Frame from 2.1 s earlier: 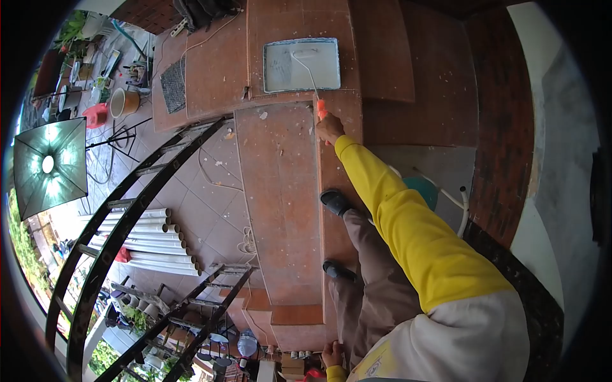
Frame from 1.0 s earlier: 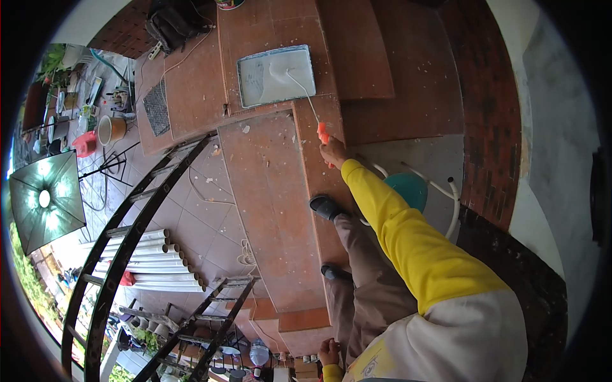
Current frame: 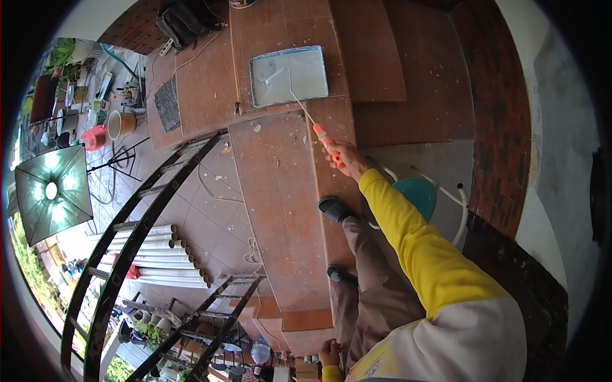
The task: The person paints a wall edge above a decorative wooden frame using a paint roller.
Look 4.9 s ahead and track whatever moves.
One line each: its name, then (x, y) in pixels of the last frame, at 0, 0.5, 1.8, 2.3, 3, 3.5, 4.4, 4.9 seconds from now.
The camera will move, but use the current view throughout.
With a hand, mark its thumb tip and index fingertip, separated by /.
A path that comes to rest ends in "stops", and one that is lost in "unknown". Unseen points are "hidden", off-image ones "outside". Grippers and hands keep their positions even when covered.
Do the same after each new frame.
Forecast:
long paint roller with orange handle: (306, 112) (306, 116) (332, 123) (331, 122) (333, 124) stops
left hand: (334, 341)/(335, 340) (338, 325)/(337, 322) (339, 150)/(350, 158) (337, 152)/(345, 160) (359, 163)/(365, 166) (356, 164)/(360, 166) (343, 158)/(351, 159) (346, 159)/(352, 164)
right hand: (328, 144)/(324, 145) (320, 146)/(326, 156) (352, 161)/(350, 173) (354, 165)/(353, 179) (354, 176)/(357, 174) (355, 180)/(359, 174) (356, 191)/(357, 188) (357, 195)/(358, 190)

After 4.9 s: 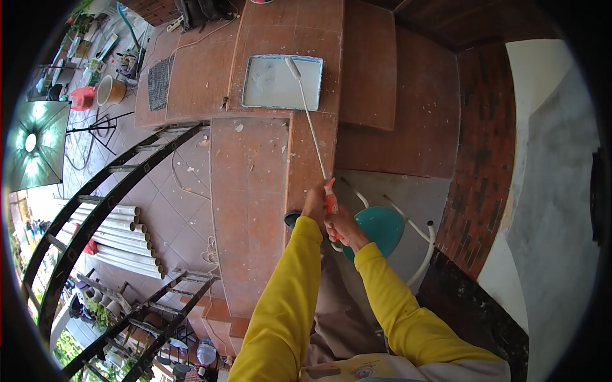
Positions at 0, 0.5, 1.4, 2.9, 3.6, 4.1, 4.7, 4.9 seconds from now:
long paint roller with orange handle: (316, 143) (322, 143) (324, 149) (242, 314) outside outside outside outside
left hand: (322, 178)/(327, 184) (334, 192)/(337, 193) (305, 201)/(314, 203) (306, 364)/(306, 360) (348, 365)/(349, 358) (332, 374)/(333, 369) outside outside
right hand: (326, 217)/(329, 212) (326, 213)/(333, 209) (326, 217)/(330, 213) (337, 343)/(335, 342) outside outside outside outside

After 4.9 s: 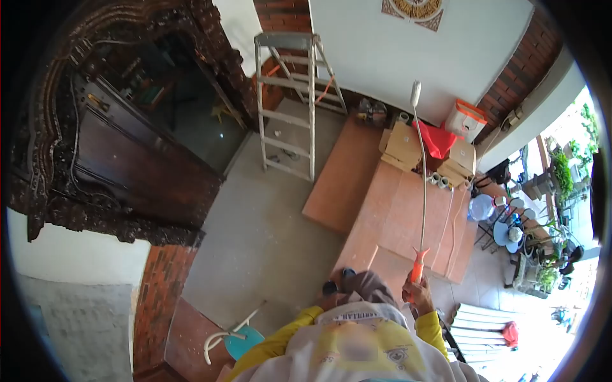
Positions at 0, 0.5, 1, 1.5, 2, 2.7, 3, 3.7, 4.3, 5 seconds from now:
long paint roller with orange handle: (425, 191) (414, 150) (399, 55) (342, 13) (291, 11) (299, 15) (303, 19) outside outside hidden
left hand: (344, 304)/(345, 297) (362, 267)/(365, 269) (357, 163)/(353, 160) (310, 45)/(306, 41) (288, 27)/(286, 26) (291, 30)/(289, 30) (291, 29)/(290, 29) (291, 28)/(290, 26) (283, 15)/(283, 10) outside
right hand: (406, 285)/(410, 279) (414, 230)/(416, 226) (414, 110)/(415, 106) (361, 52)/(363, 50) (297, 27)/(303, 27) (299, 27)/(306, 29) (300, 32)/(307, 32) (290, 17)/(294, 11) outside outside

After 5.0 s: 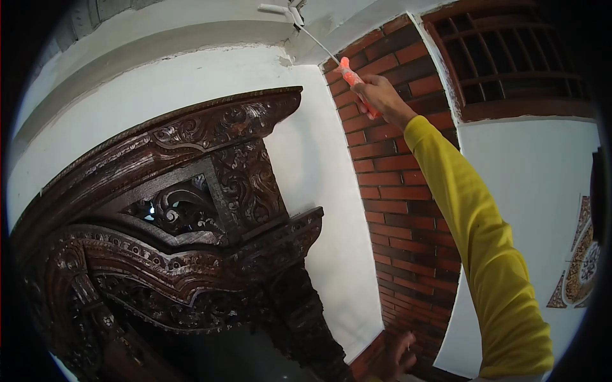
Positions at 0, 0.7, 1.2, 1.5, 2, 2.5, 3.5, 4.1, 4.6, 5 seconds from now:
long paint roller with orange handle: (326, 50) (325, 31) (328, 65) (330, 53) (326, 58) (326, 57) (297, 32) (290, 55) (266, 63) (266, 62)
left hand: (404, 350)/(400, 327) (302, 131)/(302, 104) (339, 159)/(341, 136) (348, 178)/(352, 156) (341, 180)/(342, 159) (340, 197)/(343, 176) (328, 166)/(328, 140) (299, 195)/(299, 166) (282, 122)/(282, 78) (289, 148)/(310, 109)
right hand: (354, 86)/(355, 92) (343, 49)/(349, 61) (357, 115)/(357, 109) (350, 85)/(351, 89) (347, 95)/(346, 96) (362, 102)/(360, 97) (312, 66)/(313, 70) (324, 100)/(327, 99) (288, 109)/(293, 106) (296, 127)/(299, 120)

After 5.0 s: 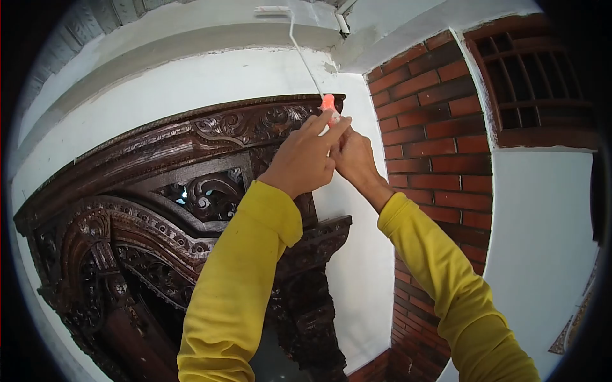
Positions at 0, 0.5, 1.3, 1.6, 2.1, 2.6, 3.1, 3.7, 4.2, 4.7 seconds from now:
long paint roller with orange handle: (309, 70) (278, 40) (270, 50) (270, 37) (272, 59) (267, 74) (289, 59) (319, 75) (315, 48) (355, 79)
left hand: (324, 155)/(348, 120) (150, 174)/(106, 144) (128, 225)/(91, 164) (112, 182)/(70, 98) (293, 144)/(284, 119) (274, 137)/(274, 124) (285, 175)/(278, 154) (296, 217)/(287, 190) (315, 228)/(305, 203) (306, 244)/(296, 220)
right hand: (333, 135)/(337, 129) (295, 81)/(299, 83) (290, 107)/(297, 103) (286, 83)/(291, 83) (296, 110)/(304, 100) (288, 143)/(300, 125) (310, 114)/(317, 104) (349, 144)/(353, 133) (332, 89)/(336, 93) (378, 131)/(380, 126)

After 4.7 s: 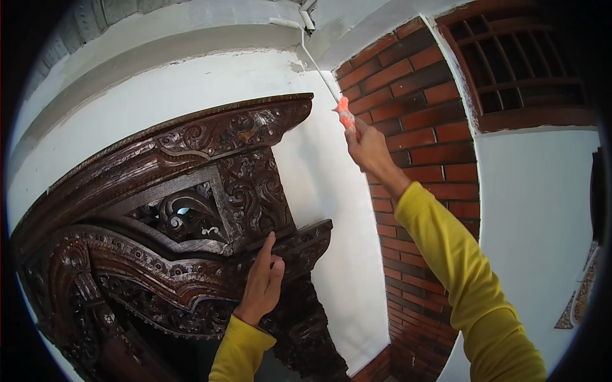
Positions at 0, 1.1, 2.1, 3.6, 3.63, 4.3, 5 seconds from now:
long paint roller with orange handle: (320, 74) (373, 53) (369, 99) (331, 112) (329, 111) (334, 119) (360, 145)
left hand: (281, 261)/(269, 235) (394, 264)/(392, 238) (400, 168)/(408, 170) (337, 163)/(338, 175) (336, 163)/(338, 175) (339, 174)/(340, 184) (355, 208)/(354, 217)
right hand: (349, 128)/(351, 122) (440, 100)/(432, 75) (398, 182)/(411, 163) (469, 336)/(489, 308) (472, 337)/(492, 310) (502, 357)/(520, 338) (507, 358)/(526, 340)

